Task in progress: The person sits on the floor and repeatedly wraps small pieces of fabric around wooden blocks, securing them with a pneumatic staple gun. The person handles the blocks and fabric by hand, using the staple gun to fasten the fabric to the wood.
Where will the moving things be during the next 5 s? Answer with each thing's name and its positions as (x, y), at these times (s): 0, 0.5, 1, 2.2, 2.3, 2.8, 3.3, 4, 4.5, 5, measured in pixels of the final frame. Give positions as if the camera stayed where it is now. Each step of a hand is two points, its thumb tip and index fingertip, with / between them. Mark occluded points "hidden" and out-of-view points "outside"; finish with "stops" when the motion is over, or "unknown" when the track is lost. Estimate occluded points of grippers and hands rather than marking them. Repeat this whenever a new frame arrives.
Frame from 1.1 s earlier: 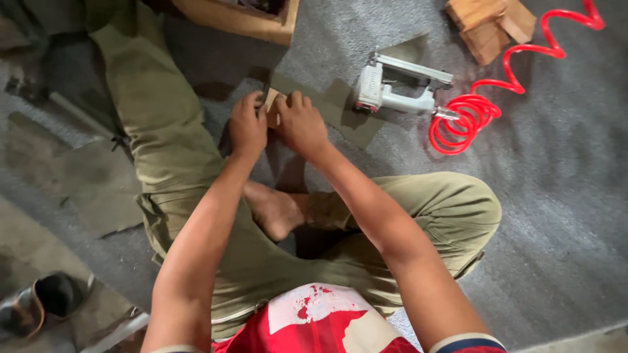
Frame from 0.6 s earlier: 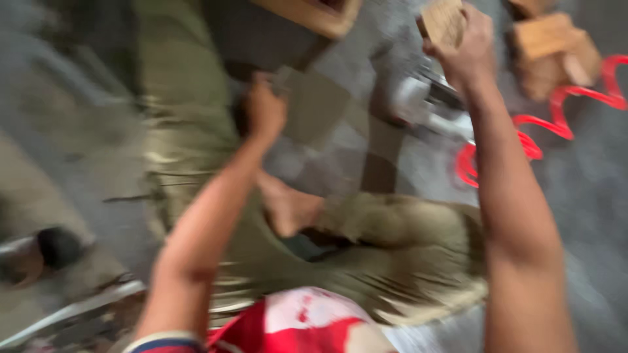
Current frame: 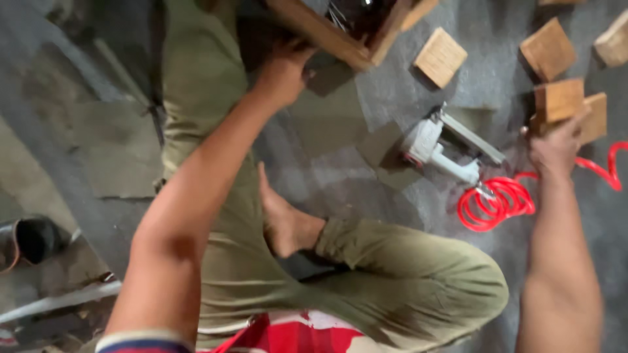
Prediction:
orange-brown wooden block: (546, 127) (411, 123) (320, 103) (324, 115) (322, 119) (329, 120) (330, 122) (327, 121) (332, 120) (337, 117)
olive fabric piece: (329, 118) (329, 118) (329, 118) (318, 84) (320, 90) (339, 106) (341, 107) (341, 131) (343, 132) (346, 115)
silver pneumatic staple gun: (446, 147) (446, 147) (446, 147) (446, 147) (446, 147) (446, 147) (446, 147) (448, 141) (447, 142) (437, 133)
left hand: (319, 61)/(325, 34) (305, 129)/(296, 128) (309, 118)/(302, 110) (306, 100)/(297, 95) (305, 102)/(298, 93) (324, 124)/(317, 98) (333, 141)/(315, 96) (319, 106)/(315, 85) (325, 113)/(325, 88) (346, 143)/(326, 93)
right hand: (517, 119)/(599, 86) (389, 127)/(421, 101) (301, 102)/(343, 66) (335, 121)/(342, 124) (326, 127)/(335, 129) (323, 134)/(325, 124) (335, 140)/(321, 128) (429, 168)/(447, 128) (424, 157)/(446, 121) (424, 147)/(432, 133)

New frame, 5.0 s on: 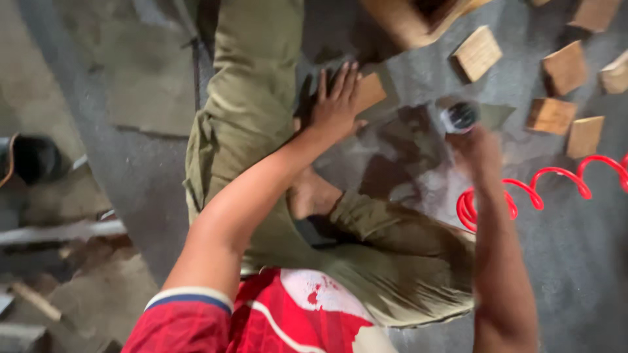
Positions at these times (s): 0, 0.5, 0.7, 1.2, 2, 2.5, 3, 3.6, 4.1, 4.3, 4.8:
orange-brown wooden block: (366, 93) (363, 92) (364, 93) (353, 101) (353, 101) (353, 101) (352, 99) (326, 110) (326, 117) (330, 118) (336, 116)
olive fabric piece: (384, 88) (364, 70) (362, 70) (340, 84) (340, 84) (340, 84) (378, 90) (361, 90) (354, 85) (354, 79) (353, 80)
silver pneumatic staple gun: (459, 123) (402, 91) (400, 91) (392, 100) (373, 105) (389, 107) (463, 133) (461, 141) stops
red coiled air hose: (510, 196) (467, 168) (474, 170) (470, 183) (462, 176) (469, 190) (513, 188) stops
left hand: (371, 120)/(362, 67) (365, 108)/(364, 65) (363, 114)/(359, 68) (337, 124)/(331, 93) (331, 173)/(325, 172) (334, 171)/(327, 166) (360, 108)/(382, 111) (330, 104)/(359, 100) (335, 111)/(352, 106) (334, 110)/(355, 100) (339, 103)/(342, 93)
right hand: (441, 136)/(450, 125) (396, 101)/(403, 107) (395, 101)/(397, 107) (387, 108)/(390, 114) (372, 114)/(377, 119) (387, 115)/(398, 128) (437, 140)/(451, 120) (353, 101)/(373, 95) (355, 97)/(364, 92) (355, 93)/(362, 91) (359, 104)/(374, 80)

